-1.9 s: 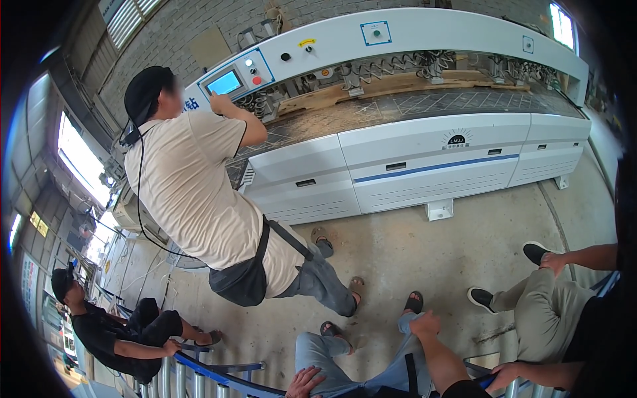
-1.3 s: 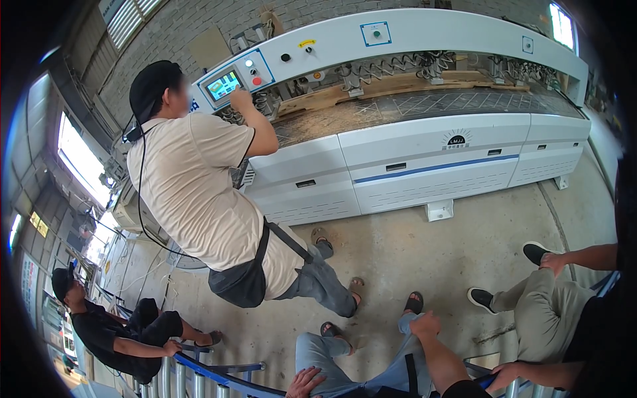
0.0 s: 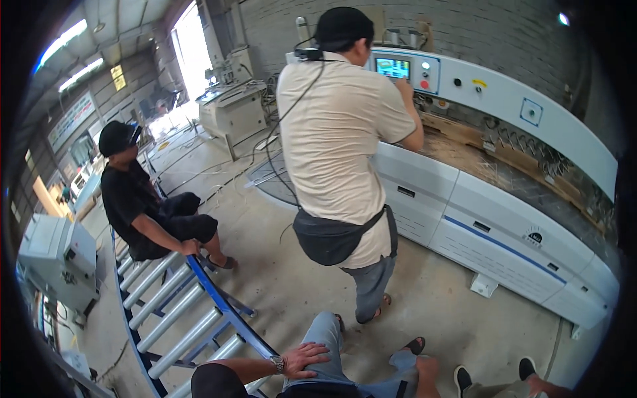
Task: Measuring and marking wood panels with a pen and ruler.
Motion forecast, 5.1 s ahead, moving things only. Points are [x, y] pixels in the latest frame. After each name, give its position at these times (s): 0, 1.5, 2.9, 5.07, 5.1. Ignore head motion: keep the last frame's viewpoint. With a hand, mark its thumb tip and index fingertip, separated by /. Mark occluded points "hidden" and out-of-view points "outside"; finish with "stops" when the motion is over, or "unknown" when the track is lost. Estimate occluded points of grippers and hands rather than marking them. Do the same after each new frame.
left hand: [316, 375]/[330, 358] [324, 377]/[335, 359] [250, 256]/[248, 262] [217, 169]/[217, 175] [217, 166]/[217, 171]
right hand: [419, 359]/[431, 361] [412, 323]/[412, 316] [309, 191]/[311, 195] [268, 146]/[270, 152] [268, 144]/[269, 150]

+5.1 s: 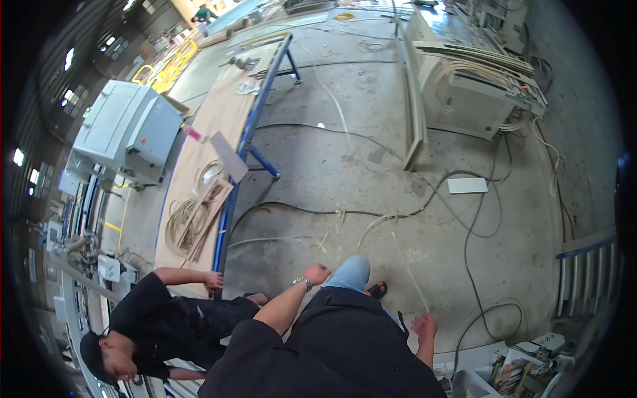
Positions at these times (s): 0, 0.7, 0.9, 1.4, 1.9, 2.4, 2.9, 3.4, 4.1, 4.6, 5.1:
white wood panel with two grooves: [468, 185] [468, 185] [468, 185] [470, 186] [467, 186] [478, 258] [398, 373] outside outside outside outside
left hand: [328, 272]/[325, 273] [420, 204]/[415, 202] [441, 195]/[439, 192] [448, 197]/[450, 178] [447, 186]/[444, 187] [431, 233]/[429, 235] [406, 346]/[410, 344] [362, 393]/[367, 389] outside outside outside
right hand: [426, 311]/[418, 314] [422, 295]/[425, 306] [405, 289]/[403, 305] [411, 286]/[405, 308] [401, 284]/[401, 300] [462, 265]/[458, 270] [388, 358]/[382, 359] [346, 396]/[338, 396] outside outside outside

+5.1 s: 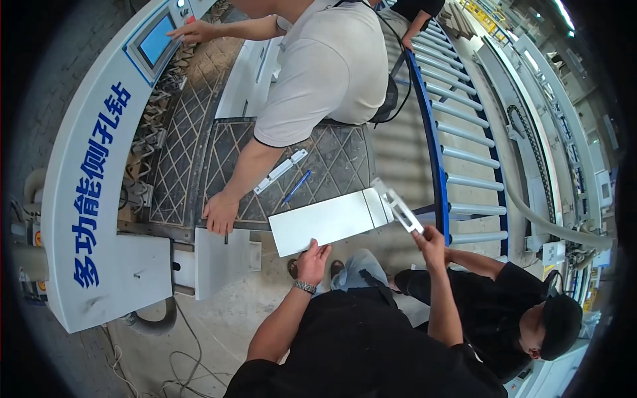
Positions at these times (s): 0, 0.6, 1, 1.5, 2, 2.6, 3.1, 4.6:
slotted metal template plate: [398, 207] [321, 220] [323, 217] [331, 212] [325, 210] stops
blue pen: [297, 186] [297, 186] [297, 186] [300, 178] [278, 226] [286, 229] [281, 225] [280, 209]
left hand: [312, 240]/[319, 238] [292, 242]/[284, 240] [294, 233]/[286, 228] [293, 190]/[292, 181] [283, 235]/[276, 231] [289, 231]/[281, 222] [284, 227]/[277, 222] [287, 210]/[285, 214]
right hand: [413, 233]/[416, 230] [346, 220]/[342, 206] [347, 228]/[344, 211] [341, 243]/[336, 225] [334, 246]/[327, 221] [335, 243]/[327, 219] [324, 242]/[317, 217] [323, 245]/[317, 218]

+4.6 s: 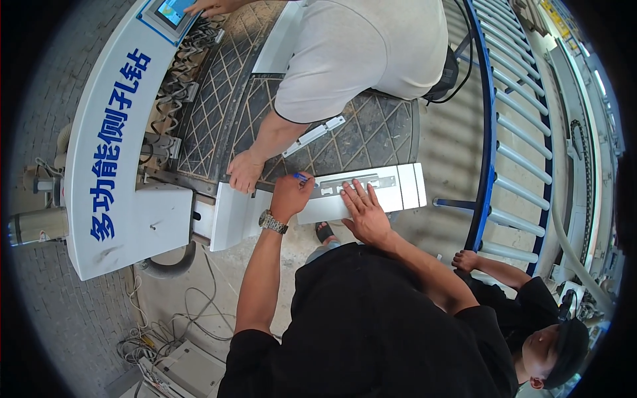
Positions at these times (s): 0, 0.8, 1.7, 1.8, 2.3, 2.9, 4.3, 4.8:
blue pen: [302, 179] [285, 186] [288, 207] [289, 208] [292, 214] [323, 213] [315, 197] [306, 184]
left hand: [312, 179]/[310, 182] [296, 186]/[295, 188] [299, 203]/[297, 200] [300, 203]/[299, 201] [301, 208]/[299, 204] [329, 207]/[329, 202] [322, 193]/[320, 194] [317, 184]/[314, 188]

